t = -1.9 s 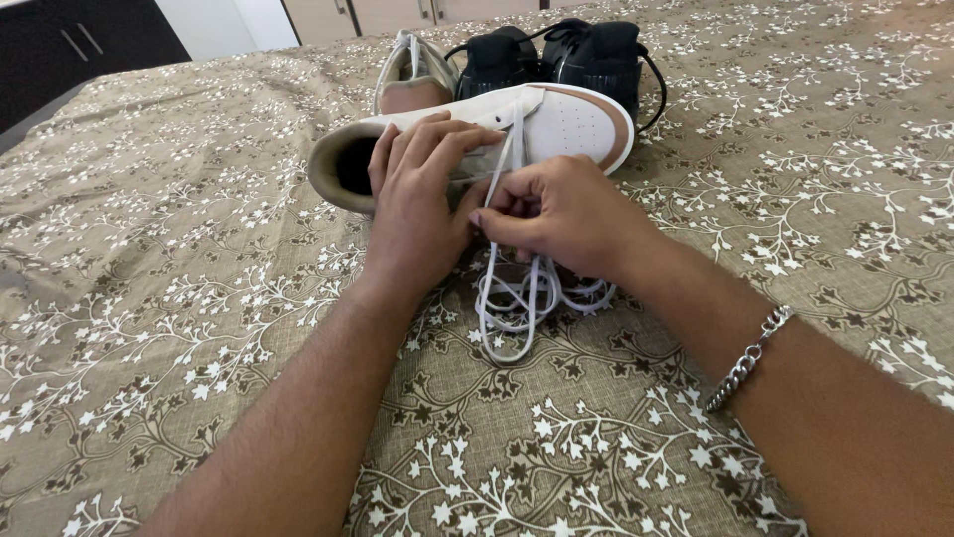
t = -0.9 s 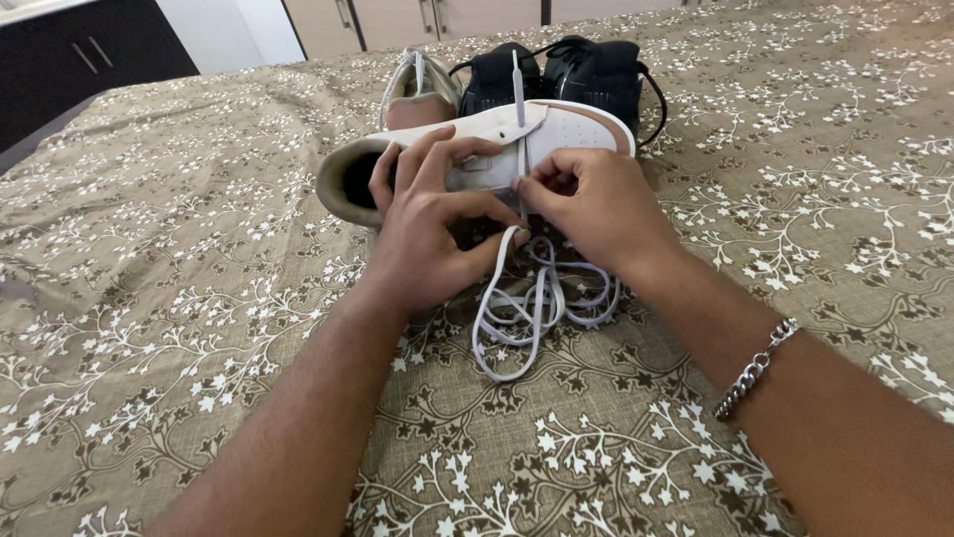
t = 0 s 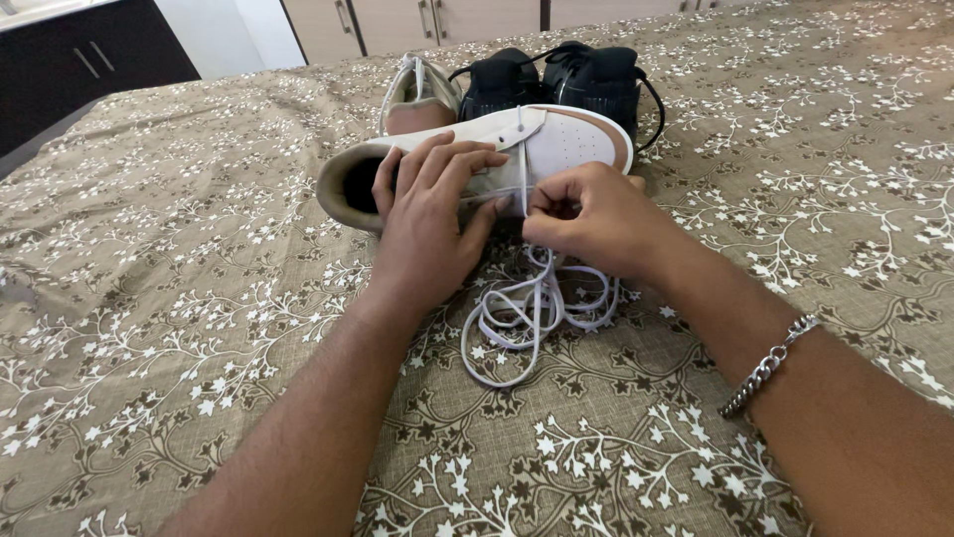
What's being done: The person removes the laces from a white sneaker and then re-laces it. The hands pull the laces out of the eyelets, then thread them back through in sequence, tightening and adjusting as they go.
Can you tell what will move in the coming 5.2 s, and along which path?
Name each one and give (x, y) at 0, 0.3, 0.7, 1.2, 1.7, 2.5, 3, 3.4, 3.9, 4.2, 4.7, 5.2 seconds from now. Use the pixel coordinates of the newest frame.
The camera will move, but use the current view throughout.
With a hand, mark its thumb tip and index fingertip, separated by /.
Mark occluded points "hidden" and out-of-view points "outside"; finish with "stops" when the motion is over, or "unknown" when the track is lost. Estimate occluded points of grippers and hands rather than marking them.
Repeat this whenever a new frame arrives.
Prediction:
left hand: (502, 206)/(499, 161) (517, 219)/(519, 179) (518, 221)/(521, 196) (505, 210)/(518, 199) (487, 200)/(497, 184) (511, 207)/(513, 194) (502, 199)/(506, 180) (495, 208)/(520, 193) (536, 223)/(531, 199) (536, 222)/(539, 188) (495, 184)/(502, 168) (498, 188)/(505, 168)
right hand: (532, 231)/(551, 240) (537, 226)/(559, 248) (544, 225)/(563, 248) (542, 221)/(563, 238) (528, 199)/(524, 185) (530, 204)/(522, 132) (517, 199)/(517, 158) (565, 163)/(560, 162) (563, 147)/(563, 144) (583, 142)/(564, 142) (514, 226)/(496, 189) (568, 110)/(557, 158)

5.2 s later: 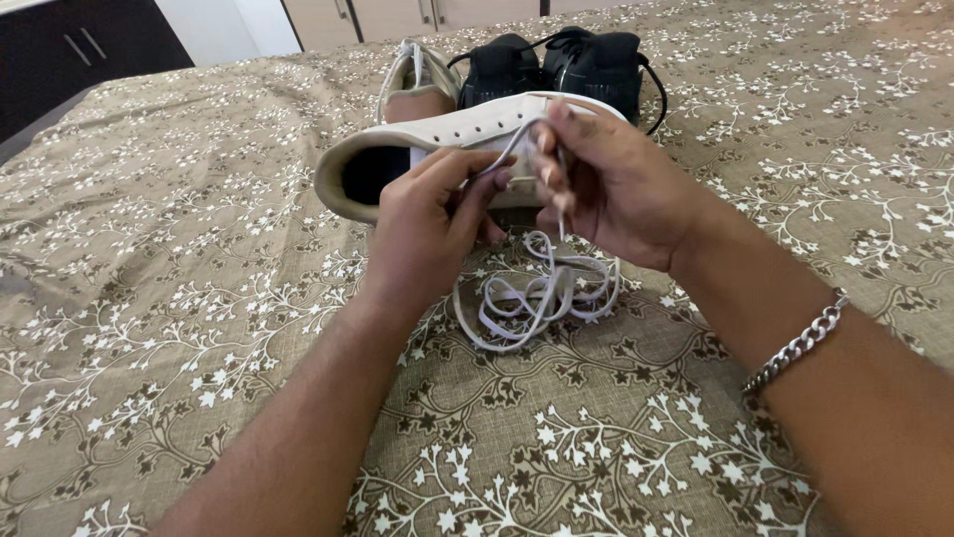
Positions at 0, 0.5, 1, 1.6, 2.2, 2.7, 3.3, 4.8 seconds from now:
white shoelace: (537, 286) (553, 278) (554, 275) (556, 274) (543, 277) (546, 260) (544, 270) (534, 244)
left hand: (495, 182)/(502, 161) (541, 213)/(557, 191) (541, 207)/(543, 178) (550, 229)/(557, 207) (488, 163)/(507, 179) (515, 178)/(520, 189) (509, 183)/(509, 179) (476, 162)/(479, 167)
right hand: (565, 102)/(554, 151) (650, 52)/(619, 38) (620, 62)/(586, 45) (650, 76)/(625, 78) (535, 162)/(513, 191) (599, 66)/(570, 109) (522, 174)/(508, 185) (557, 143)/(548, 181)

